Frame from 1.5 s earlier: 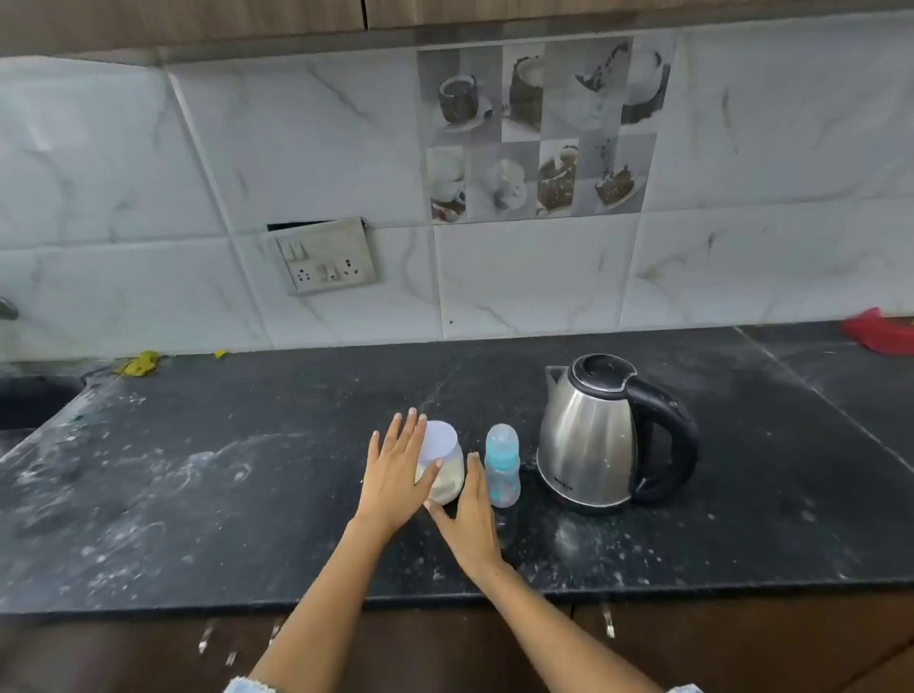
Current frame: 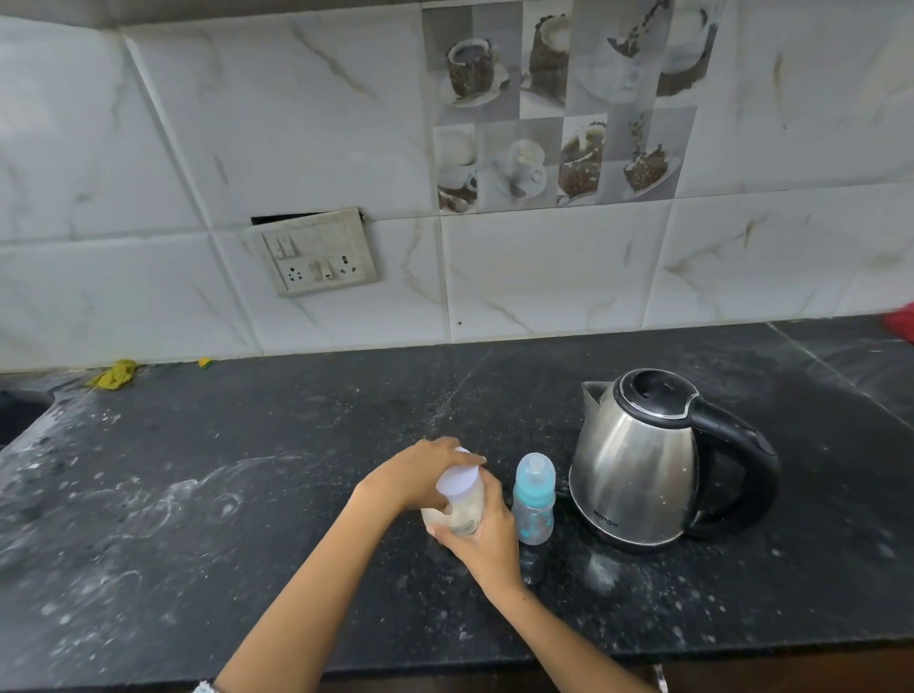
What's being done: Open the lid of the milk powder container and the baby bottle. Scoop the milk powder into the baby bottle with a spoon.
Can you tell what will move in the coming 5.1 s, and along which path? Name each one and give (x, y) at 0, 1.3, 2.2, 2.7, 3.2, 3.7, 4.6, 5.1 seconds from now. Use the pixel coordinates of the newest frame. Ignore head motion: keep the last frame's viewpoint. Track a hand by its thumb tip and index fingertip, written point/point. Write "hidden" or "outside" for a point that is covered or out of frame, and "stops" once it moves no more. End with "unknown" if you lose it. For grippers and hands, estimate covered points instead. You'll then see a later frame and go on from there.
clear jar of milk powder: (460, 513) (448, 494) stops
round lavender lid: (456, 474) (403, 580) (389, 582) stops
clear printed baby bottle: (534, 522) (534, 522) (537, 516) (538, 508) (543, 505) (547, 507) (512, 501) (512, 501)
blue bottle top with clear cap: (536, 479) (536, 479) (534, 477) (531, 470) (534, 466) (534, 472) (519, 589) (514, 591)
left hand: (463, 496)/(477, 444) (429, 604)/(394, 553) (541, 498)/(544, 450) (543, 489)/(533, 448) (545, 487)/(536, 444) (542, 497)/(534, 449) (532, 606)/(527, 539) (475, 518)/(409, 460)
right hand: (430, 526)/(469, 470) (508, 563)/(511, 540) (516, 518)/(534, 481) (504, 516)/(534, 492) (509, 512)/(538, 493) (507, 514)/(540, 497) (562, 544)/(573, 532) (484, 453)/(475, 439)

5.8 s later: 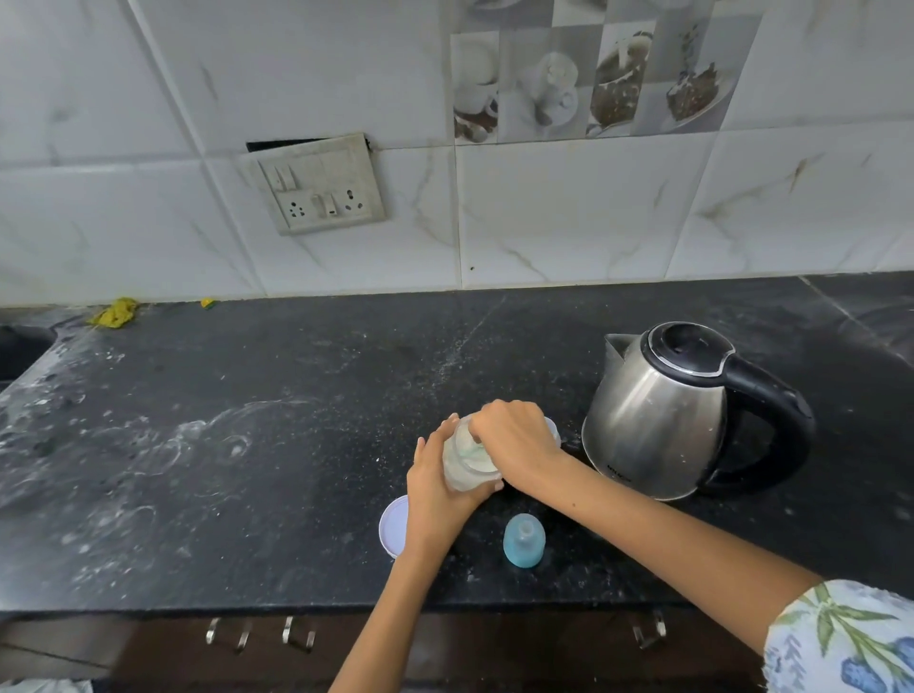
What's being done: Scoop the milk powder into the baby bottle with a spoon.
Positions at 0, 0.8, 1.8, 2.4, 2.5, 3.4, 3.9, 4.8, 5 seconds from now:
small light blue scoop: hidden hidden (494, 439) (489, 431) (490, 428) (567, 424) stops
left hand: (508, 481)/(462, 414) (507, 493)/(472, 425) (496, 481)/(454, 421) (488, 474)/(451, 419) (483, 472)/(445, 413) (561, 460)/(515, 401) (566, 455)/(530, 391) (569, 462)/(536, 404) (568, 463)/(538, 404)
right hand: (496, 434)/(497, 443) (507, 460)/(505, 478) (523, 447)/(520, 437) (516, 434)/(513, 426) (519, 433)/(516, 423) (593, 436)/(593, 426) (597, 432)/(592, 423) (604, 425)/(594, 422) (599, 436)/(584, 434)

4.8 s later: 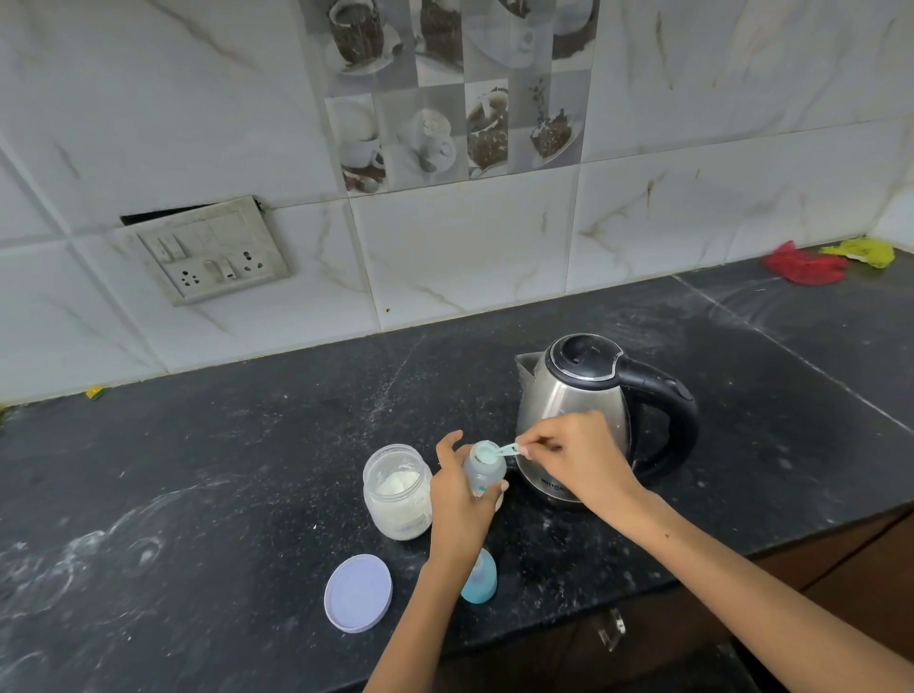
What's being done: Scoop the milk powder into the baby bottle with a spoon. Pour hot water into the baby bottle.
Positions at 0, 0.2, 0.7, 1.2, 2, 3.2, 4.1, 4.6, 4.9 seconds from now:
clear printed baby bottle: (484, 473) (486, 472) (490, 479) (491, 474) (493, 474) (504, 475) (495, 483) (502, 473) (500, 467)
small light blue scoop: (500, 451) (500, 450) (497, 457) (498, 460) (501, 457) (404, 479) hidden hidden hidden
steel kettle with black handle: (583, 407) (583, 407) (583, 407) (583, 407) (583, 407) (583, 407) (583, 407) (596, 415) (611, 421)
left hand: (504, 484)/(464, 433) (504, 485)/(466, 434) (506, 490)/(468, 441) (505, 488)/(470, 440) (510, 486)/(470, 440) (458, 551)/(426, 522) (510, 491)/(463, 450) (515, 483)/(487, 452) (515, 483)/(488, 451)
right hand: (528, 442)/(518, 441) (525, 453)/(511, 454) (528, 463)/(514, 465) (533, 465)/(515, 461) (533, 451)/(517, 454) (416, 465)/(418, 445) (640, 418)/(642, 374) (629, 377)/(631, 335) (613, 374)/(611, 332)

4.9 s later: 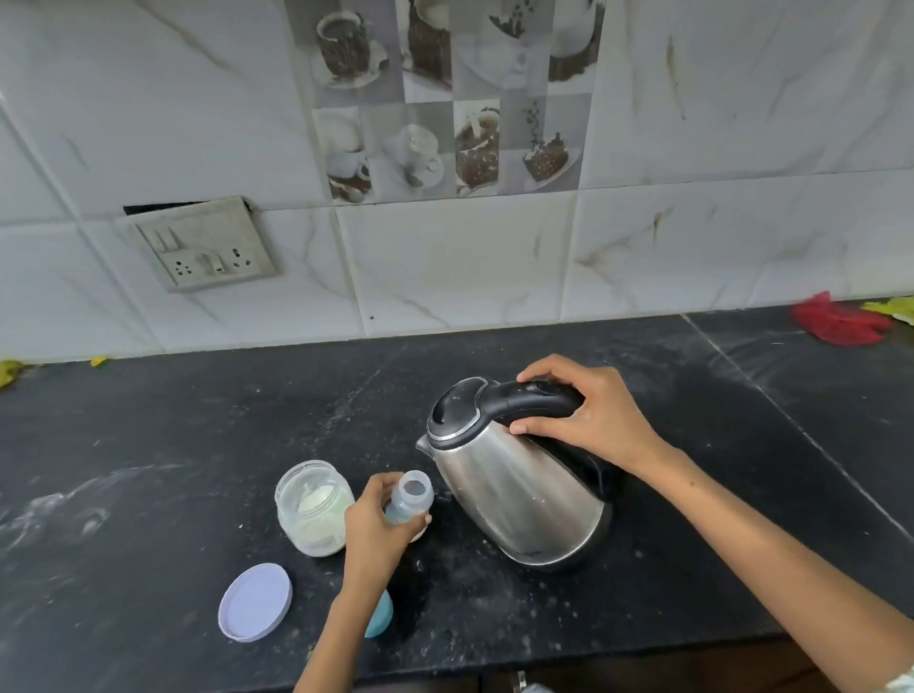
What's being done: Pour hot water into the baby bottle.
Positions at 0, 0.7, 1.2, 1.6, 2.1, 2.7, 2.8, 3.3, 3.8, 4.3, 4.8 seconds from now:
steel kettle with black handle: (516, 477) (534, 470) (533, 471) (529, 470) (530, 467) (531, 462) (530, 462) (530, 461) (528, 460) (515, 466) (496, 475)
left hand: (428, 520)/(406, 483) (432, 520)/(412, 482) (432, 522)/(417, 483) (430, 525)/(417, 484) (427, 528)/(410, 489) (426, 526)/(408, 488) (426, 527)/(408, 487) (426, 526)/(406, 485) (425, 527)/(405, 486) (424, 526)/(397, 492) (421, 526)/(393, 496)
right hand: (514, 430)/(521, 384) (481, 429)/(472, 385) (468, 433)/(459, 389) (460, 434)/(452, 390) (457, 432)/(447, 385) (453, 427)/(442, 380) (453, 428)/(442, 380) (449, 429)/(437, 380) (449, 426)/(437, 378) (458, 424)/(449, 376) (509, 428)/(528, 388)

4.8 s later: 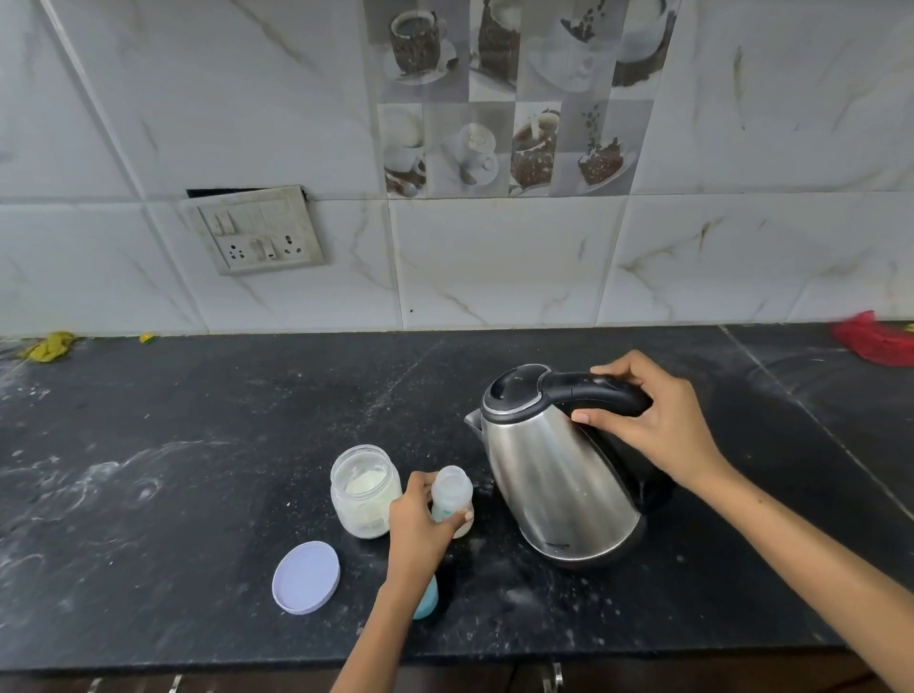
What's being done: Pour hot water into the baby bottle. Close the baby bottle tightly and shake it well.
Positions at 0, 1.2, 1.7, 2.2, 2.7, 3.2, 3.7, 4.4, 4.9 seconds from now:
clear printed baby bottle: (453, 500) (454, 503) (454, 503) (454, 503) (456, 501) (438, 490) (440, 495) (432, 505) (433, 515)
blue bottle top with clear cap: (427, 599) (427, 599) (410, 597) (488, 547) (515, 527) (485, 431) (437, 415) (434, 427) (436, 432)
steel kettle with black handle: (560, 469) (521, 473) stops
left hand: (470, 515)/(443, 484) (456, 517)/(427, 469) (361, 576)/(361, 551) (461, 534)/(428, 478) (466, 508)/(455, 476) (422, 476)/(450, 452) (427, 473)/(457, 448) (426, 491)/(443, 453) (424, 497)/(442, 462)
right hand: (579, 423)/(596, 386) (561, 456)/(576, 434) (400, 623)/(397, 562) (483, 565)/(478, 515) (503, 543)/(504, 489) (490, 444)/(498, 393) (437, 438)/(441, 373) (442, 465)/(441, 396) (433, 470)/(440, 411)

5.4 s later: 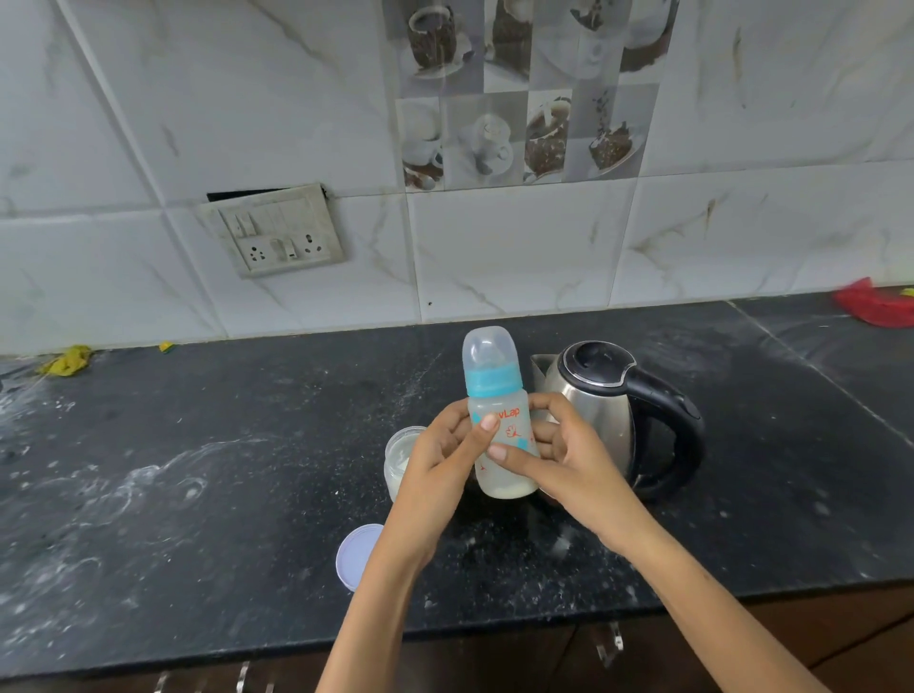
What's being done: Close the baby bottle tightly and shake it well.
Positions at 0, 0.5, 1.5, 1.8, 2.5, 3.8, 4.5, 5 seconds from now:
clear printed baby bottle: (504, 447) (517, 456) (513, 475) (512, 480) (533, 479) (520, 527) (536, 547) (554, 489)
blue bottle top with clear cap: (491, 363) (482, 381) (489, 405) (522, 400) (588, 422) (564, 457) (561, 458) (602, 442)
left hand: (495, 420)/(498, 396) (510, 406)/(495, 377) (513, 427)/(491, 370) (478, 421)/(469, 369) (499, 578)/(493, 528) stops
right hand: (494, 456)/(509, 406) (486, 472)/(519, 416) (482, 476)/(524, 387) (512, 473)/(539, 381) (552, 472)/(595, 397) (540, 497)/(580, 427) (536, 512)/(521, 480) (564, 489)/(601, 416)

